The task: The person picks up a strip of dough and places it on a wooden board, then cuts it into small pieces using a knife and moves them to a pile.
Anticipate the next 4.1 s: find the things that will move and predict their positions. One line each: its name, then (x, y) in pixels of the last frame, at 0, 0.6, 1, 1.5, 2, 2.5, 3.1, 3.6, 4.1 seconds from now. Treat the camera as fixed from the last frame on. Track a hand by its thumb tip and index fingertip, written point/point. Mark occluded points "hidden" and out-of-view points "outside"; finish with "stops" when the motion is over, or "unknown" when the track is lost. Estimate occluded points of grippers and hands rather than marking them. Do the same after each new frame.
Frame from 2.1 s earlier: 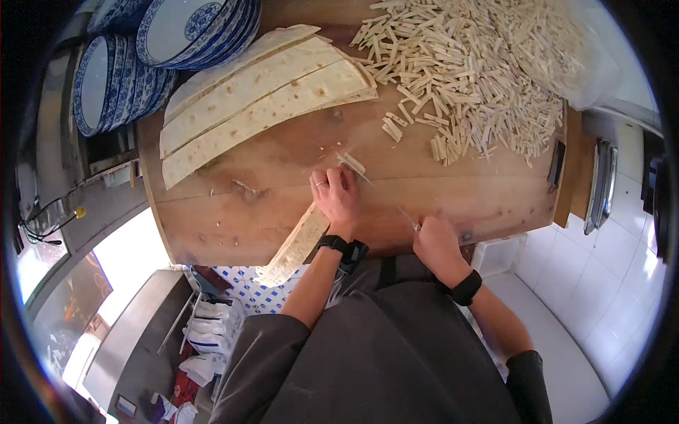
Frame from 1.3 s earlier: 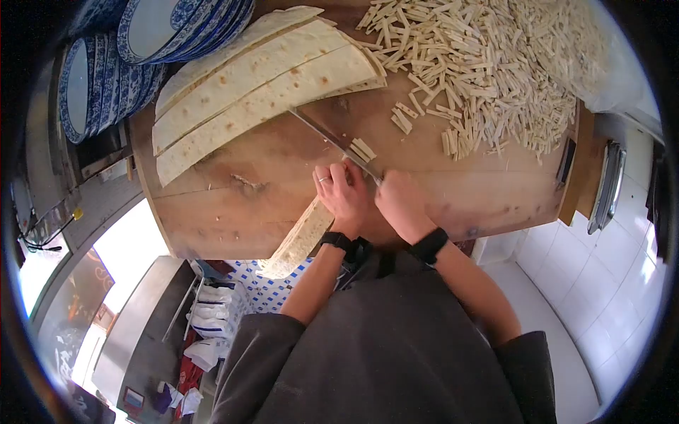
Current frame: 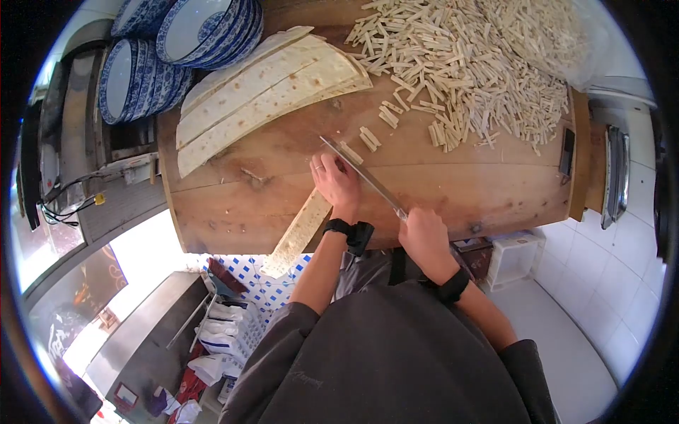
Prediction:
kitchen knife: (367, 178) (356, 166) (342, 150) (327, 139) (374, 171) (363, 180) (360, 176) (344, 153) (326, 139)
right hand: (404, 221)/(412, 225) (397, 212)/(403, 209) (383, 189)/(388, 187) (367, 178)/(373, 175) (407, 216)/(414, 220) (400, 223)/(408, 229) (402, 222)/(405, 220) (382, 192)/(389, 194) (363, 178)/(367, 177)

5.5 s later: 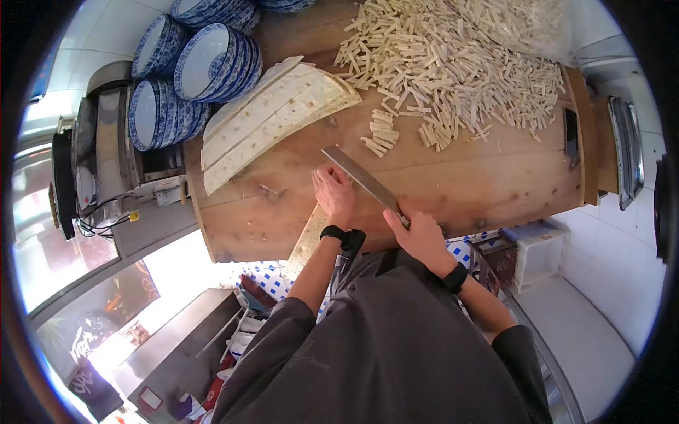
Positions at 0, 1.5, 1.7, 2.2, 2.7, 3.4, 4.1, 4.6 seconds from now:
kitchen knife: (366, 180) (343, 173) (335, 166) (318, 153) (363, 175) (351, 192) (346, 187) (339, 180)
right hand: (389, 212)/(400, 208) (364, 193)/(385, 211) (352, 186)/(380, 203) (334, 173)/(362, 186) (388, 196)/(405, 210) (371, 220)/(396, 228) (368, 214)/(395, 226) (360, 205)/(390, 223)

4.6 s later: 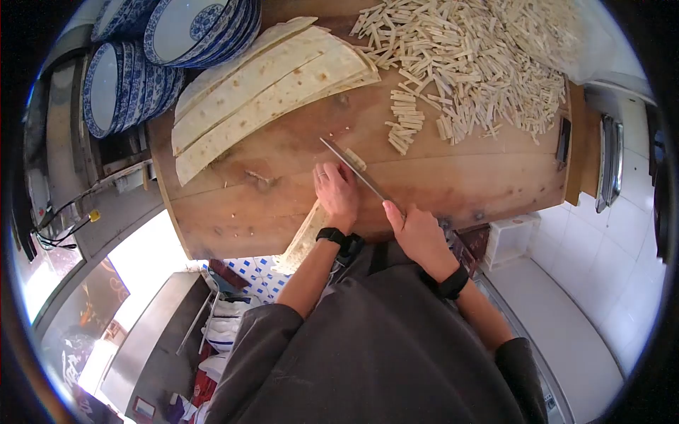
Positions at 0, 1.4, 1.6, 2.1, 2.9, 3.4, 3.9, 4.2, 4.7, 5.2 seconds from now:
kitchen knife: (358, 173) (379, 162) (372, 169) (367, 189) (350, 169) (334, 155) (336, 152) (392, 177) (375, 189) (370, 193)
right hand: (386, 206)/(410, 223) (403, 196)/(419, 204) (401, 208)/(417, 212) (393, 224)/(410, 228) (381, 202)/(401, 218) (358, 184)/(381, 193) (362, 180)/(381, 188) (421, 209)/(426, 214) (401, 225)/(414, 227) (397, 227)/(411, 231)

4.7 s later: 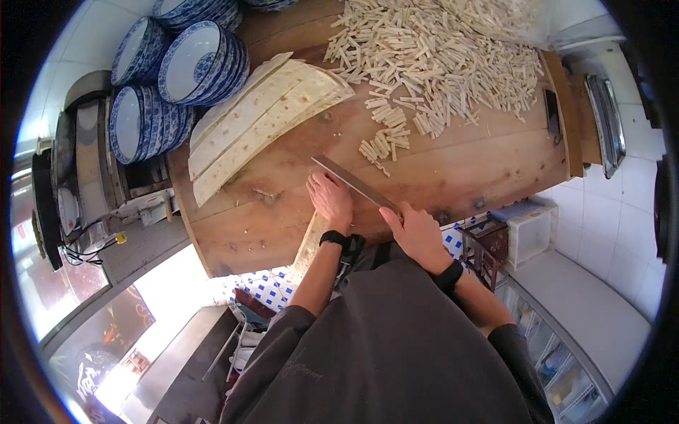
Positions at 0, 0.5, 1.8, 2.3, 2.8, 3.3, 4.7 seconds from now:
kitchen knife: (358, 184) (354, 188) (327, 167) (305, 154) (365, 168) (351, 189) (327, 172)
left hand: (331, 173)/(326, 178) (336, 177)/(323, 177) (332, 182)/(328, 181) (336, 178)/(327, 179) (329, 173)/(326, 180) (333, 183)/(320, 175) (331, 189)/(326, 188)
right hand: (385, 211)/(403, 216) (382, 214)/(401, 220) (350, 186)/(377, 200) (329, 173)/(354, 184) (397, 196)/(410, 205) (379, 213)/(398, 221) (349, 192)/(374, 201)

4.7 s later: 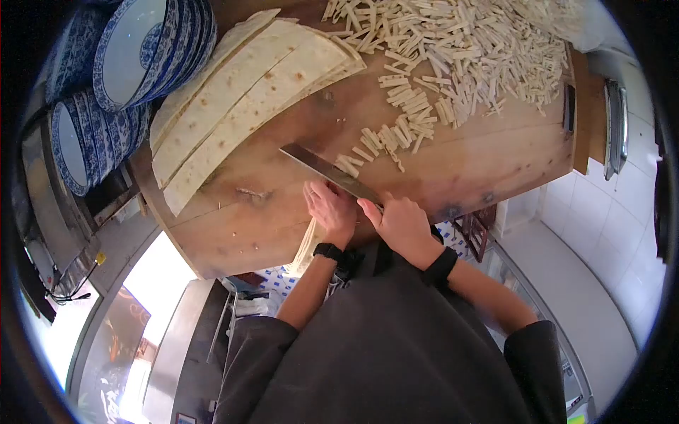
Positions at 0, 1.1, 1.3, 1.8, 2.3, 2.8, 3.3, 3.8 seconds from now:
kitchen knife: (331, 173) (375, 173) (359, 198) (364, 207) (359, 199) (333, 178) (298, 156) (404, 165)
right hand: (362, 203)/(387, 207) (414, 212)/(426, 211) (396, 232)/(413, 228) (396, 240)/(413, 237) (391, 230)/(410, 234) (364, 209)/(388, 215) (327, 187)/(351, 191) (436, 198)/(442, 202)

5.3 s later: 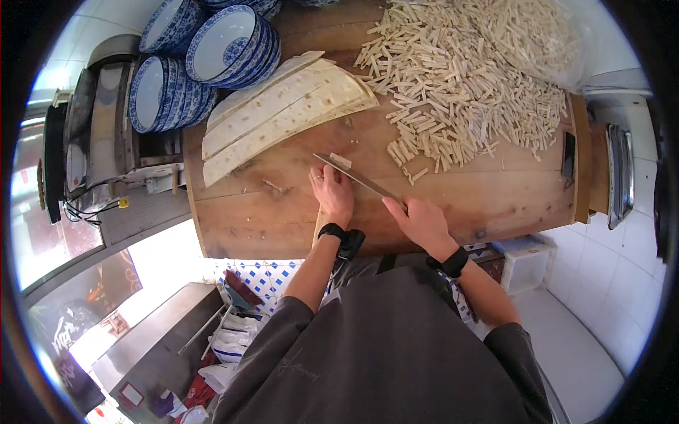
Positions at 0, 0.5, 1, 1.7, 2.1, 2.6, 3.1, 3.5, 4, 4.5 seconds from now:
kitchen knife: (358, 178) (354, 175) (337, 164) (313, 152) (315, 152) (376, 174) (369, 188) (370, 189) (360, 180) (344, 164)
left hand: (340, 172)/(336, 170) (341, 171)/(336, 170) (340, 171)/(336, 173) (339, 172)/(337, 172) (339, 170)/(336, 175) (351, 174)/(347, 181) (359, 184)/(351, 174) (358, 186)/(351, 182) stops
right hand: (387, 201)/(409, 217) (380, 200)/(408, 214) (366, 184)/(398, 201) (340, 166)/(370, 180) (345, 167)/(371, 180) (407, 205)/(423, 217) (395, 218)/(413, 227) (395, 218)/(412, 231) (387, 208)/(407, 227) (367, 191)/(389, 206)

